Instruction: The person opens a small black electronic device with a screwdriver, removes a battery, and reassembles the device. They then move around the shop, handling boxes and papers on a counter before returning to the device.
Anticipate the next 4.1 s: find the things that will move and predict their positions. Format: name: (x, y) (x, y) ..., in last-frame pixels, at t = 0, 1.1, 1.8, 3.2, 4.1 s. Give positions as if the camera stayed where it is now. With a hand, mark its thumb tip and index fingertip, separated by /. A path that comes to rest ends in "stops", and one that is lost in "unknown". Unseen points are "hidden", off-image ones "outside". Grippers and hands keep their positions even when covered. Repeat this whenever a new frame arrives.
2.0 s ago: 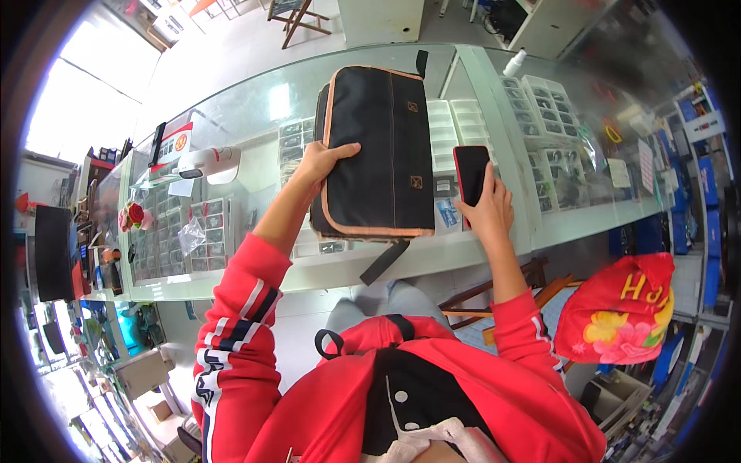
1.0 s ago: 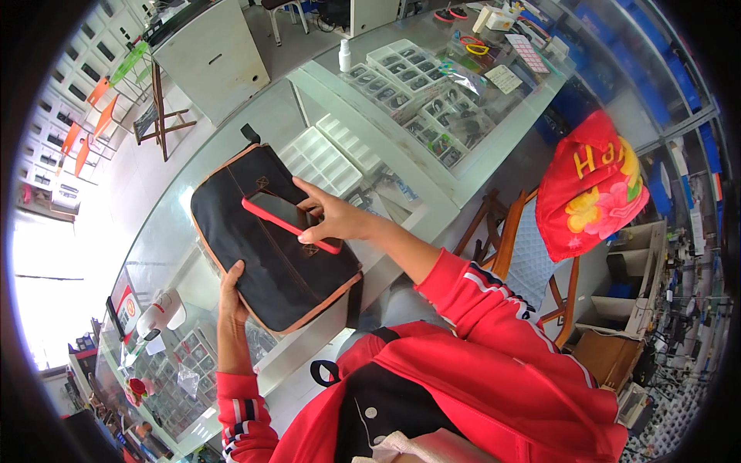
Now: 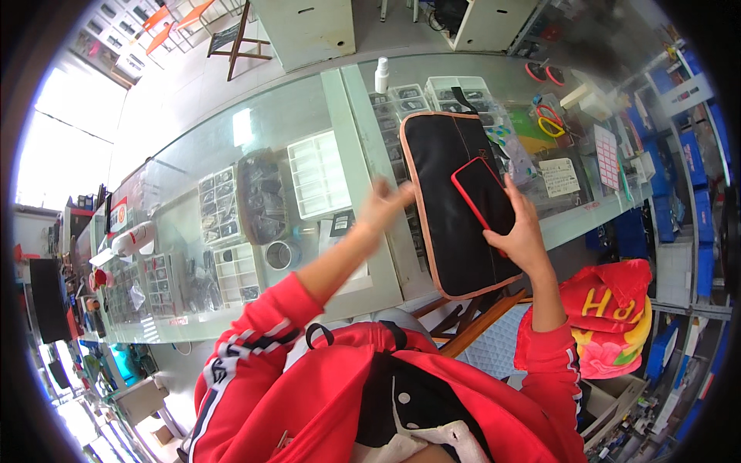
smartphone in red case: (485, 197) (343, 175) (338, 174) (142, 312) hidden
small white spray bottle: (382, 76) (313, 200) (376, 234) (298, 272) (298, 272)
small empty clear plastic bag: (135, 296) (135, 296) (135, 296) (146, 303) (94, 332)
clear plastic bag with black parts: hidden hidden hidden (96, 268) (110, 249)
left hand: (412, 188)/(385, 179) (337, 209)/(324, 194) (392, 244)/(372, 208) (170, 395)/(168, 390) (97, 332)/(97, 328)
right hand: (489, 232)/(511, 174) (373, 199)/(382, 138) (371, 183)/(360, 134) (155, 307)/(147, 299) (104, 262)/(99, 247)

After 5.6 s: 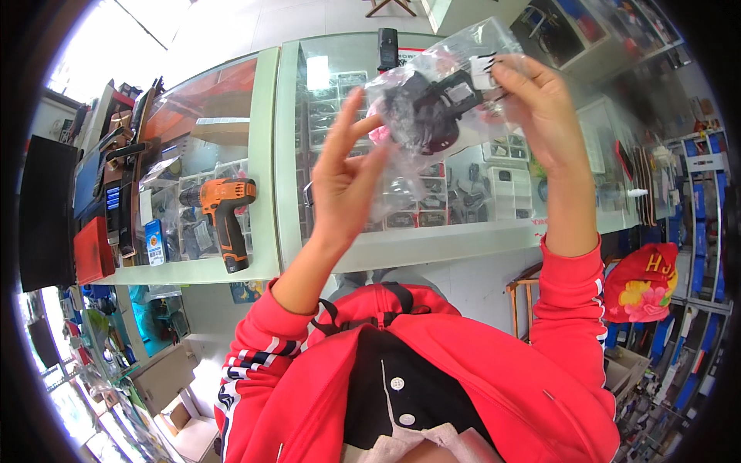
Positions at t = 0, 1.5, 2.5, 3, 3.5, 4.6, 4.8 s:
small empty clear plastic bag: (394, 191) (264, 196) (278, 207) (285, 213) (196, 219) (185, 227) (185, 227)
clear plastic bag with black parts: (440, 98) (207, 167) (219, 111) (134, 182) (134, 182) hidden hidden
black car key fob: (319, 189) (319, 189) (319, 189) (339, 195) (421, 229) (494, 293) (489, 346)
left hand: (372, 155)/(357, 100) (236, 172)/(249, 171) (203, 90)/(212, 89) (271, 202)/(263, 183) (199, 231)/(174, 209) (234, 262)/(237, 250) (448, 344)/(454, 332)
right hand: (501, 69)/(484, 67) (355, 193)/(348, 175) (395, 239)/(390, 222) (342, 198)/(341, 179) (422, 226)/(419, 218) (514, 293)/(490, 266) (488, 360)/(500, 321)

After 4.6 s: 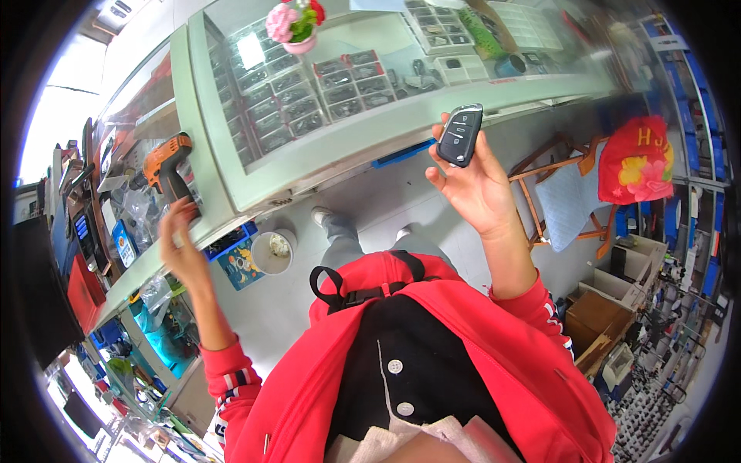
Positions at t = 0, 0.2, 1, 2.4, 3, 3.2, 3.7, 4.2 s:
black car key fob: (460, 135) (478, 207) (451, 344) (329, 445) (318, 449) (314, 449) (299, 455) outside
left hand: (180, 213)/(182, 202) (433, 222)/(438, 212) (447, 350)/(442, 338) (322, 455)/(308, 443) (309, 459)/(303, 445) (306, 461)/(296, 445) (293, 462)/(280, 448) outside
right hand: (484, 131)/(447, 115) (489, 229)/(485, 178) (463, 349)/(447, 336) (339, 435)/(335, 436) (326, 443)/(330, 442) (327, 447)/(321, 440) (314, 451)/(299, 451) (261, 415)/(257, 411)

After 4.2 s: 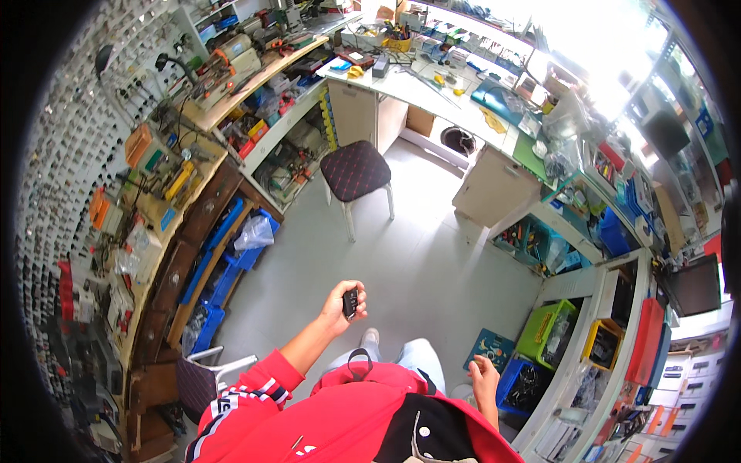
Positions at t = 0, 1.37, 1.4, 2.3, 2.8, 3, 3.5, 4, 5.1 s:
black car key fob: (350, 303) hidden hidden (451, 82) (476, 77) (478, 75) (475, 73) (462, 90) (459, 87)
orange-handled needle-nose pliers: hidden (407, 26) (407, 25) (507, 100) (493, 87) (491, 89) (485, 99) (470, 107) (472, 109)
left hand: (355, 282)/(359, 287) (403, 35)/(400, 37) (403, 33)/(401, 36) (455, 76)/(462, 82) (479, 69)/(486, 78) (479, 65)/(488, 75) (484, 71)/(483, 78) (466, 94)/(466, 88) (466, 91)/(465, 89)
right hand: (471, 363)/(475, 356) (491, 132)/(493, 134) (492, 129)/(494, 131) (511, 93)/(502, 102) (494, 80)/(485, 90) (493, 82)/(486, 91) (484, 95)/(484, 101) (474, 104)/(474, 107) (475, 106)/(474, 108)

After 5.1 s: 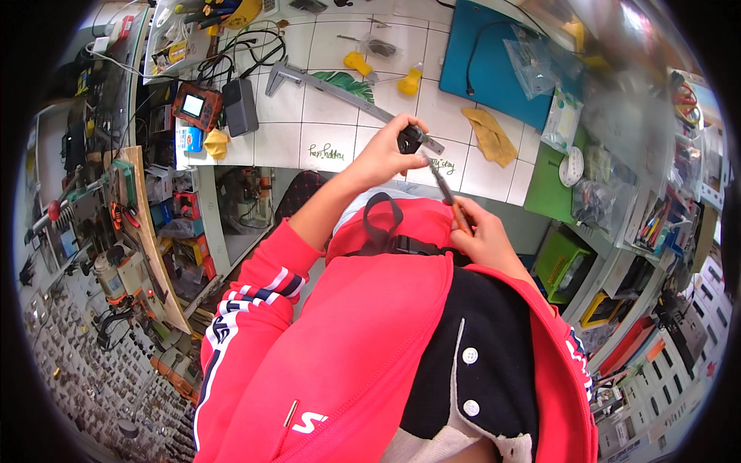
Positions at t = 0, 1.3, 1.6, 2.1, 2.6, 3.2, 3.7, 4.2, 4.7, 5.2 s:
black car key fob: (410, 139) (415, 56) (431, 58) (460, 71) (501, 101) (476, 170) (458, 198) (465, 197) (477, 202) (481, 180)
orange-handled needle-nose pliers: (450, 197) (468, 153) (466, 157) (484, 152) stops
black key fob back cover: hidden (333, 80) (342, 73) (389, 68) (430, 90) (450, 155) (453, 171) (455, 183) (464, 188) (466, 177)
small green circuit board: hidden (416, 63) (430, 64) (457, 74) (498, 105) hidden hidden hidden hidden hidden
left hand: (429, 160)/(427, 133) (323, 12)/outside (338, 7)/(432, 8) (405, 17)/(472, 24) (462, 41)/(513, 55) (489, 133)/(507, 135) (470, 167)/(476, 187) (456, 208)/(492, 186) (471, 214)/(498, 193) (475, 196)/(505, 164)
right hand: (454, 233)/(454, 207) (466, 165)/(480, 137) (465, 160)/(480, 135) (498, 121)/(500, 99) (513, 130)/(521, 120) (489, 189)/(496, 174) (466, 216)/(481, 199) (465, 210)/(483, 197) (485, 208)/(497, 202) (488, 197)/(498, 187)

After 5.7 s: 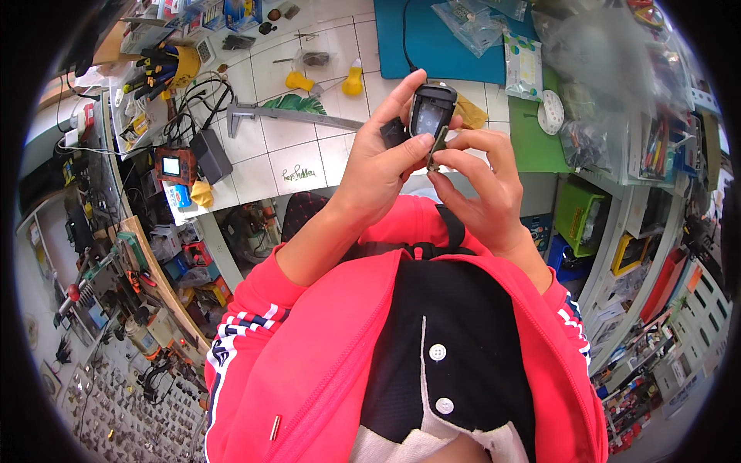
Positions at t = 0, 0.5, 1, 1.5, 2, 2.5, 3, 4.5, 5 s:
black car key fob: (432, 116) (427, 102) (441, 122) (444, 124) (448, 123) (447, 122) (450, 123) (453, 109) (487, 82)
black key fob back cover: (394, 132) (389, 121) (403, 137) (403, 139) (408, 138) (401, 135) (406, 139) (395, 116) (410, 82)
small green circuit board: (438, 148) (468, 132) (441, 136) (444, 137) (448, 134) (446, 127) (444, 130) (447, 111) (482, 87)
left hand: (434, 136)/(422, 77) (429, 127)/(415, 60) (427, 159)/(438, 89) (432, 151)/(442, 89) (436, 149)/(441, 88) (438, 142)/(442, 83) (440, 148)/(443, 85) (434, 125)/(442, 80) (460, 90)/(484, 41)
right hand: (438, 173)/(443, 153) (471, 168)/(482, 126) (448, 165)/(452, 134) (450, 163)/(454, 137) (450, 157)/(454, 128) (462, 149)/(477, 119) (452, 154)/(461, 131) (485, 130)/(488, 97) (519, 105)/(524, 66)

